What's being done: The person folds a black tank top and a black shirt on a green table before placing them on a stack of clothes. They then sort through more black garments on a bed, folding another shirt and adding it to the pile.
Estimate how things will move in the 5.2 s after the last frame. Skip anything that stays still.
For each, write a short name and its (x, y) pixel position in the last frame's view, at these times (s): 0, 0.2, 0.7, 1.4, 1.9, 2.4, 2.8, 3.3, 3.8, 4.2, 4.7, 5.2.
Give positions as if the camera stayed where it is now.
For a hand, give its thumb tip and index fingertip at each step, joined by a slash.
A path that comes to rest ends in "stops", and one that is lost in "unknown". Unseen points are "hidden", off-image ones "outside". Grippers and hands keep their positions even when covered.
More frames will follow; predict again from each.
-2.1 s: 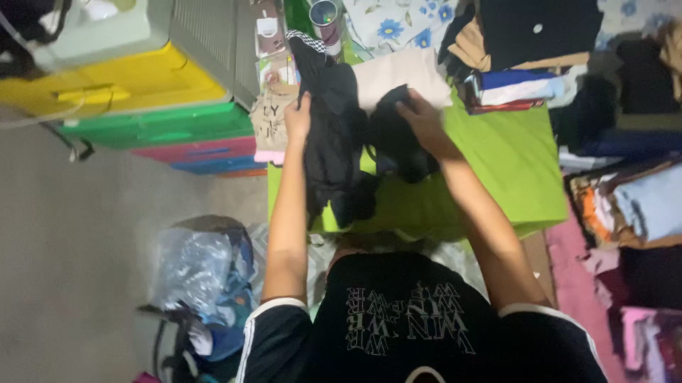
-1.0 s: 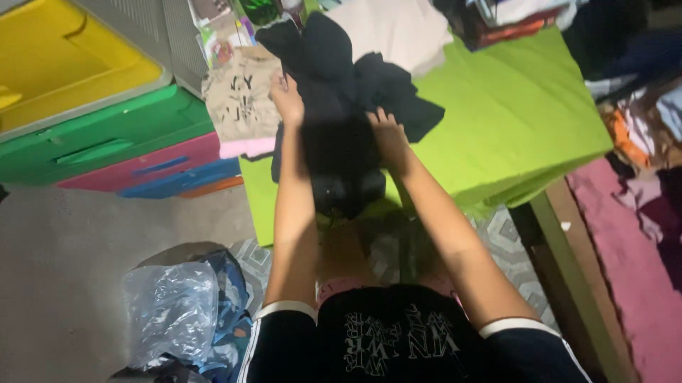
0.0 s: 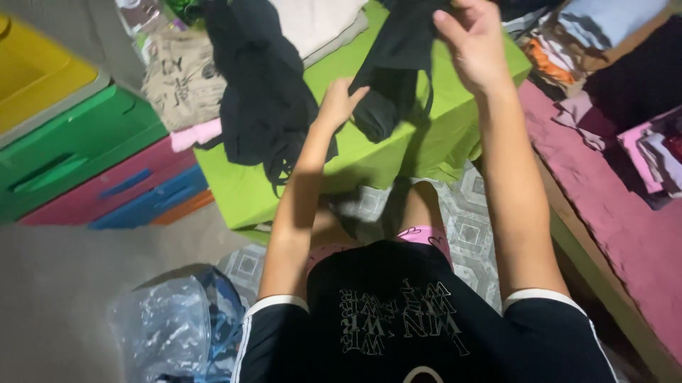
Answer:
black tank top: (396, 59) (413, 67) (390, 77) (419, 83) (469, 21) (420, 75) (415, 84) (420, 85) (415, 88) (414, 84) (413, 89) (414, 92)
left hand: (365, 92)/(359, 78) (351, 81)/(351, 70) (324, 46)/(327, 32) (352, 88)/(339, 81) (324, 12)/outside (340, 80)/(322, 66) (368, 117)/(363, 96) (371, 112)/(370, 92) (365, 111)/(365, 99) (367, 94)/(352, 79) (370, 81)/(358, 80) (330, 80)/(329, 83)
right hand: (437, 17)/(437, 5) (497, 17)/outside (473, 51)/(493, 16) (527, 50)/(530, 42) unknown

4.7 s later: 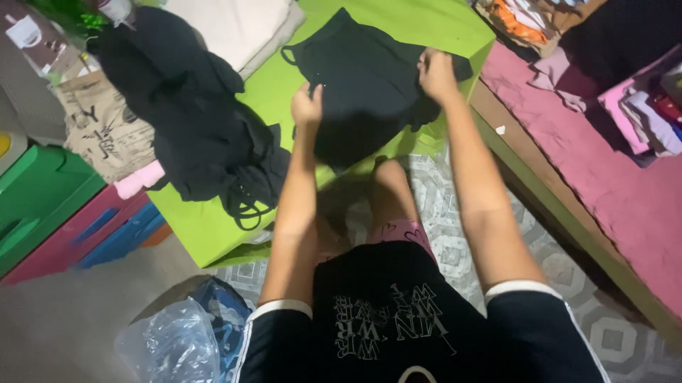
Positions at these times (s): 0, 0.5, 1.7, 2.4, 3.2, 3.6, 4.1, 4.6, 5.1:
black tank top: (368, 87) (368, 92) (413, 54) (393, 56) (381, 73) (375, 75) (383, 77) (365, 82) (362, 79)
left hand: (320, 86)/(307, 86) (275, 97)/(276, 99) (271, 46)/(274, 47) (210, 39)/(227, 43) (294, 97)/(260, 71) (289, 96)/(257, 71) (296, 99)/(277, 76) (296, 92)/(279, 75) (358, 90)/(353, 71)
right hand: (423, 64)/(424, 59) (453, 6)/(461, 5) outside/(573, 3) outside (480, 32)/(482, 11) (459, 56)/(484, 45) (481, 22)/(490, 11) (425, 41)/(429, 36) (429, 74)/(425, 59)

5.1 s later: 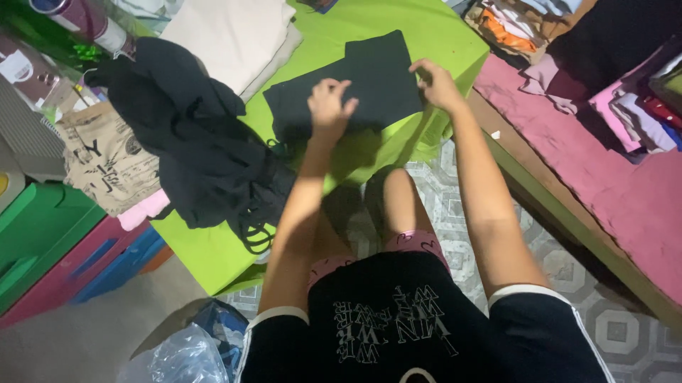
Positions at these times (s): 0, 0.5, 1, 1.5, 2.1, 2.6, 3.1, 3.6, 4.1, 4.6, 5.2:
black tank top: (354, 90) (354, 95) (361, 92) (445, 71) (432, 100) (416, 103) (410, 105) (377, 148) (396, 166) (389, 151) (422, 128)
left hand: (351, 102)/(344, 84) (425, 101)/(435, 86) (364, 109)/(350, 91) (375, 80)/(365, 71) (293, 38)/(296, 24) (236, 57)/(242, 47) (238, 74)/(250, 68) (265, 59)/(210, 39) (292, 96)/(271, 22) (356, 128)/(416, 96) (343, 137)/(385, 74)
right hand: (420, 83)/(414, 68) (421, 109)/(419, 94) (445, 99)/(450, 84) (587, 16)/(604, 2) (583, 96)/(602, 80) (631, 43)/(616, 23) (613, 52)/(593, 39) (517, 181)/(500, 171) (515, 144)/(517, 134) (413, 96)/(410, 76) (510, 53)/(513, 46)

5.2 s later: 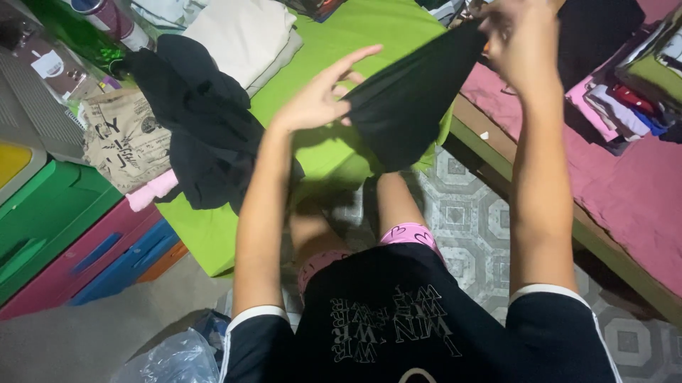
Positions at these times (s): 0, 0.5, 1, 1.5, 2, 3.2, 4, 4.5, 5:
black tank top: (410, 101) (396, 40) (360, 77) (347, 85) (361, 72) (374, 90) (353, 112) (357, 107) (347, 120)
left hand: (339, 109)/(376, 50) (310, 119)/(301, 60) (294, 138)/(279, 122) (275, 133)/(270, 116) (327, 77)/(293, 39) (308, 108)/(307, 109) (288, 106)/(281, 112) (317, 113)/(300, 102) (303, 103)/(288, 94)
right hand: (484, 31)/(485, 23) (300, 5)/(303, 8) (329, 102)/(325, 82) (372, 95)/(374, 80) (381, 89)/(383, 81) (347, 155)/(347, 148) (351, 159)/(353, 154) (388, 118)/(390, 107) (348, 144)/(350, 140)

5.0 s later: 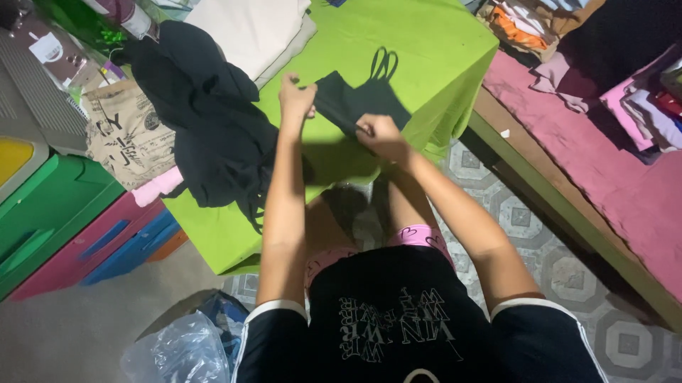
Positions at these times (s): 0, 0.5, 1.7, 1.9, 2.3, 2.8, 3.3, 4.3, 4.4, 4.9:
black tank top: (360, 104) (384, 88) (385, 78) (383, 78) (383, 78) (381, 79) (448, 86) outside outside outside
left hand: (313, 84)/(297, 75) (360, 86)/(352, 60) (363, 91)/(349, 91) (360, 91)/(348, 91) (360, 91)/(348, 91) (375, 88)/(355, 87) (439, 62)/(444, 54) outside outside (656, 79)/(681, 63)
right hand: (360, 131)/(362, 127) (411, 89)/(418, 68) (389, 94)/(384, 71) (388, 93)/(382, 71) (388, 93)/(382, 72) (384, 94)/(382, 71) (475, 88)/(455, 86) outside outside outside

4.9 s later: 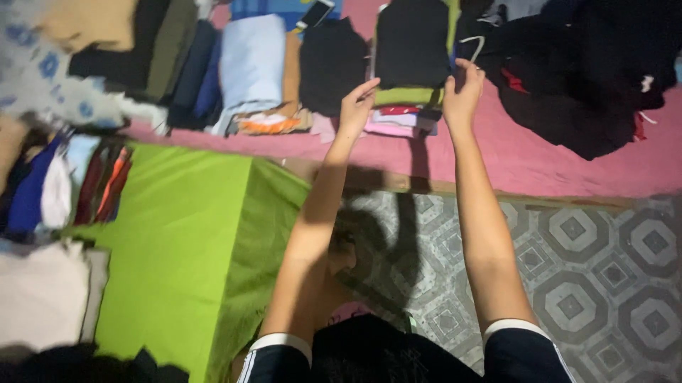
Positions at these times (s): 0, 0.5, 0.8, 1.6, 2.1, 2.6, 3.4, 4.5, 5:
black strappy top: hidden hidden hidden (139, 301) (203, 248) (202, 285) (233, 279) (224, 265) (224, 268)
left hand: (374, 97)/(376, 78) (243, 153)/(240, 137) (141, 321)/(108, 318) (85, 378)/(43, 377) (229, 284)/(231, 286) (205, 296)/(165, 284) (221, 298)/(198, 288) (175, 303)/(159, 304) (257, 263)/(244, 261)
right hand: (449, 78)/(456, 60) (267, 132)/(253, 121) (223, 257)/(200, 245) (179, 241)/(164, 225) (213, 284)/(205, 255) (186, 293)/(188, 294) (199, 241)/(184, 240) (234, 190)/(222, 183) (257, 234)/(240, 234)

